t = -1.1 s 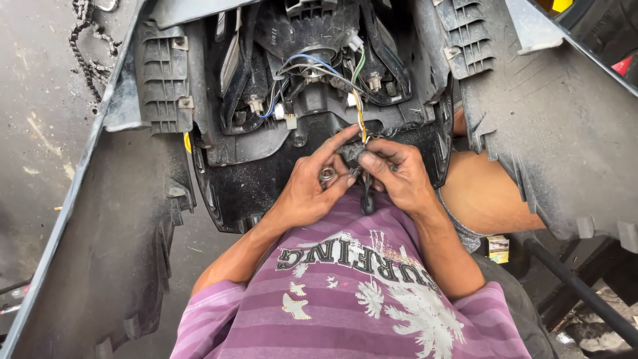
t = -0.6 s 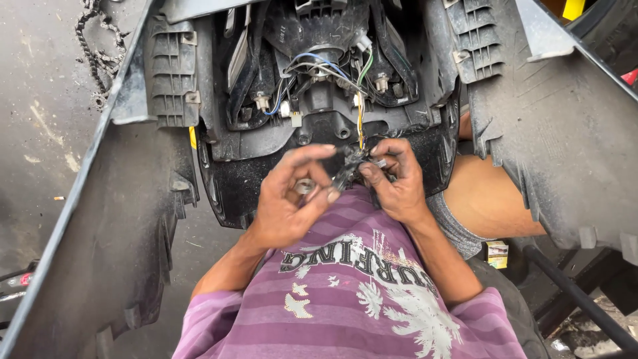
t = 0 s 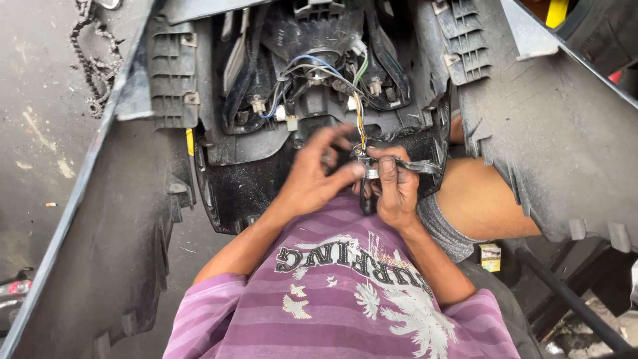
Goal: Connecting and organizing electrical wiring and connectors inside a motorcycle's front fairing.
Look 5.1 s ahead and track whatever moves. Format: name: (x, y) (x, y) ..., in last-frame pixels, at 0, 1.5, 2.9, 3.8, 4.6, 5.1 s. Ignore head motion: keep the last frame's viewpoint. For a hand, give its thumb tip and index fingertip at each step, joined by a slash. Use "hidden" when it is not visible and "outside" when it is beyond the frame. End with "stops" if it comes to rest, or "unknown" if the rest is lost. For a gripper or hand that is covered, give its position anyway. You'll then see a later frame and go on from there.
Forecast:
black electrical tape strip: (417, 167) hidden (415, 239) (426, 216) (398, 186) (387, 183)
black-sleeved connector with blue and white wires: (368, 182) hidden (355, 165) (339, 166) (298, 170) (333, 150)
left hand: (359, 163)/(348, 127) (371, 209)/(385, 165) (386, 177)/(378, 168) (360, 169)/(356, 154) (323, 172)/(323, 165) (359, 154)/(355, 148)
right hand: (389, 159)/(368, 151) (359, 166)/(368, 146) (390, 221)/(389, 219) (427, 212)/(411, 197) (367, 162)/(372, 139) (357, 173)/(372, 143)

